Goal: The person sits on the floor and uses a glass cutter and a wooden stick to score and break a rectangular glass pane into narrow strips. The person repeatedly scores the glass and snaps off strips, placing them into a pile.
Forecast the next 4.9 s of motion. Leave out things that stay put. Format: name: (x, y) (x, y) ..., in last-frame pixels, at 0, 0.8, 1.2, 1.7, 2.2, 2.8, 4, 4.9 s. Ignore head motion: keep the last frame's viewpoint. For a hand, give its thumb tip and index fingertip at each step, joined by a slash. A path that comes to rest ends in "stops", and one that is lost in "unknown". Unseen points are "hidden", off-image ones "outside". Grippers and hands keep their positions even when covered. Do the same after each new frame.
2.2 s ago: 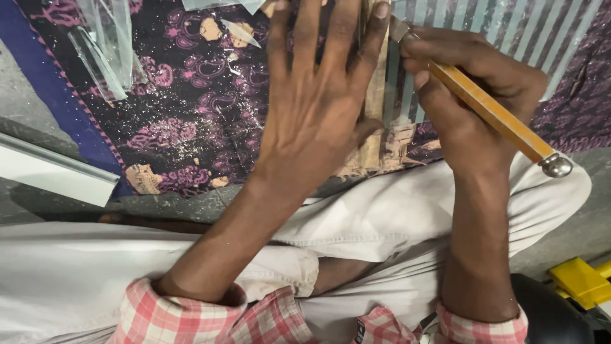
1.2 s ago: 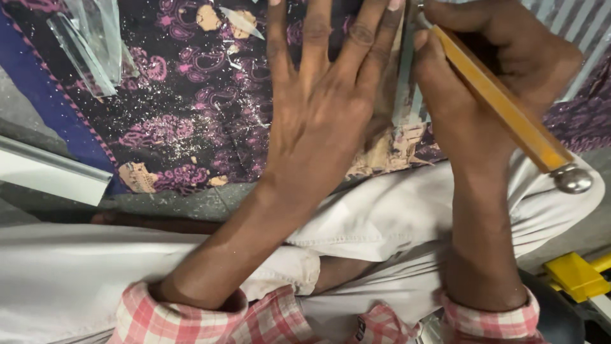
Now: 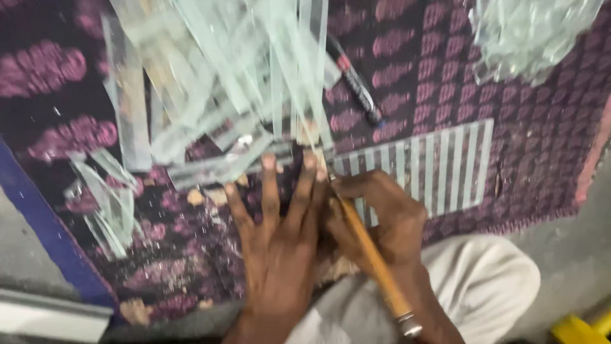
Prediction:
yellow-handled glass cutter: (370, 253) (388, 260) (369, 230) (393, 296) (398, 283) (361, 293) (365, 285) (354, 228)
wooden stick: (321, 201) (341, 232) (332, 217) (358, 221) (298, 264) stops
striped glass pane: (415, 174) (415, 174) (415, 174) (415, 174) (415, 174) (426, 180) (442, 195) (441, 192)
left hand: (323, 233)/(318, 170) (337, 241)/(323, 174) (329, 232)/(321, 168) (346, 243)/(332, 180) (362, 221)/(349, 213) (365, 211)/(358, 208) (388, 222)/(377, 220) (387, 218)/(376, 219)
right hand: (341, 219)/(348, 195) (360, 232)/(366, 218) (343, 200)/(348, 181) (366, 278)/(370, 268) (385, 298)/(375, 286) (370, 320)/(349, 293) (377, 317)/(356, 279) (366, 280)/(349, 251)

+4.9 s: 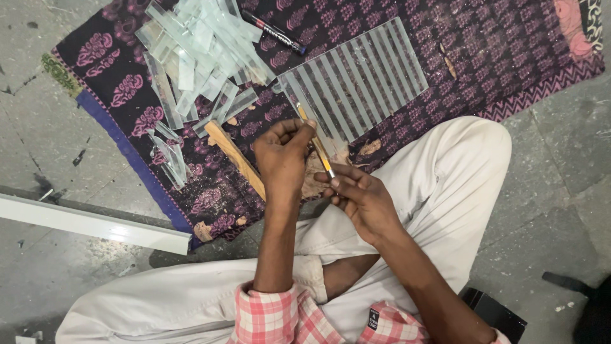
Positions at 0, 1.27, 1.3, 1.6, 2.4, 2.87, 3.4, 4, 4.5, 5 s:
yellow-handled glass cutter: (318, 145) (317, 127) (316, 126) (314, 129) (315, 131) (316, 138) (319, 135) (321, 134) (320, 141) (321, 147)

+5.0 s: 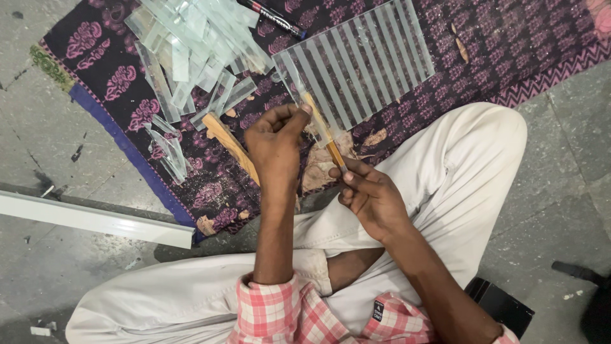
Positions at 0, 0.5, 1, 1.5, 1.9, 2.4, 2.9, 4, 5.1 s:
striped glass pane: (353, 67) (353, 66) (350, 69) (349, 70) (348, 71) (347, 72) (347, 71) (345, 75) (344, 76)
right hand: (349, 175)/(340, 160) (349, 175)/(340, 162) (346, 175)/(338, 162) (346, 175)/(337, 157) (347, 176)/(338, 162) (347, 177)/(335, 162) (346, 179)/(335, 166) (348, 182)/(340, 180) (345, 182)/(325, 175)

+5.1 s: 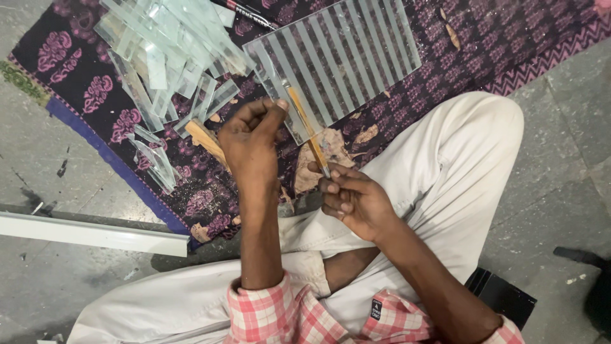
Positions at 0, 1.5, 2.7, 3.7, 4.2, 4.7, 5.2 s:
yellow-handled glass cutter: (308, 132) (314, 129) (295, 157) (285, 137) (286, 143) (284, 133) (288, 142)
narrow glass strip: hidden hidden (197, 94) (185, 100) stops
left hand: (279, 103)/(278, 103) (280, 104)/(277, 104) (183, 106)/(174, 104) (141, 97)/(139, 94) (140, 98)/(137, 94) stops
right hand: (336, 175)/(316, 168) (338, 175)/(314, 164) (326, 193)/(312, 186) (311, 183)/(308, 168) (310, 180)/(312, 176) (312, 173)/(308, 161) (313, 178)/(311, 161)

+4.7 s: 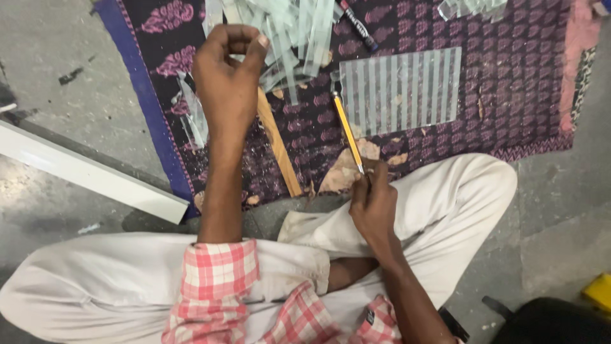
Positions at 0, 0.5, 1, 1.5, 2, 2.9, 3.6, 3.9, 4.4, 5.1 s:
yellow-handled glass cutter: (349, 136) (348, 145) (360, 131) (385, 123) (384, 120) (386, 136) (538, 139) (519, 31) (465, 81) (459, 96)
wooden stick: (279, 144) (279, 144) (279, 144) (279, 144) (279, 144) (279, 144) (276, 163) (272, 161) (275, 236) (273, 217)
left hand: (263, 45)/(257, 41) (263, 41)/(256, 37) (285, 62)/(274, 66) (335, 105)/(332, 93) (331, 97)/(335, 87) (198, 123)/(192, 115) (279, 143)/(253, 142) (278, 142)/(254, 139) (276, 229)/(254, 196) (270, 206)/(261, 184)
right hand: (363, 178)/(365, 166) (361, 182)/(364, 167) (373, 174)/(372, 160) (389, 166)/(389, 159) (387, 162)/(388, 156) (391, 174)/(391, 165) (497, 157)/(478, 165) (495, 72)/(492, 66) (466, 85)/(485, 74) (481, 72)/(473, 77)

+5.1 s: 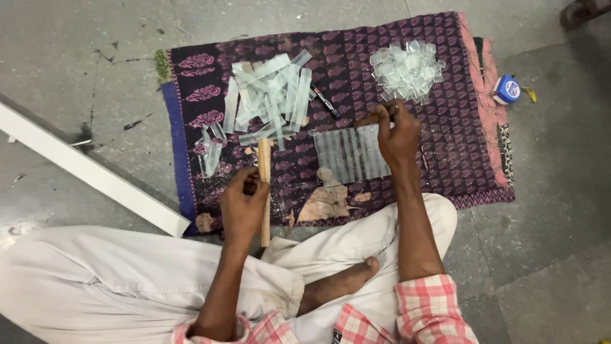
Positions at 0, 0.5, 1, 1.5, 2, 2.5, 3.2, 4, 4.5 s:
yellow-handled glass cutter: (376, 118) (406, 110) (418, 120) (415, 134) (424, 142) (433, 132) (417, 143) stops
wooden stick: (264, 192) (254, 187) (256, 186) (257, 186) (271, 186) (310, 156) (316, 152) stops
left hand: (263, 183)/(258, 170) (255, 178)/(250, 167) (256, 177)/(251, 167) (257, 178)/(253, 169) (272, 178)/(266, 172) (298, 153)/(284, 139) (320, 161)/(309, 162) (314, 174)/(320, 146) (319, 179)/(318, 139)
right hand: (383, 103)/(381, 107) (413, 96)/(407, 100) (433, 107)/(428, 111) (432, 119)/(427, 124) (439, 124)/(441, 128) (460, 113)/(460, 118) (426, 103)/(413, 123) (433, 107)/(418, 133) (432, 120)/(423, 116)

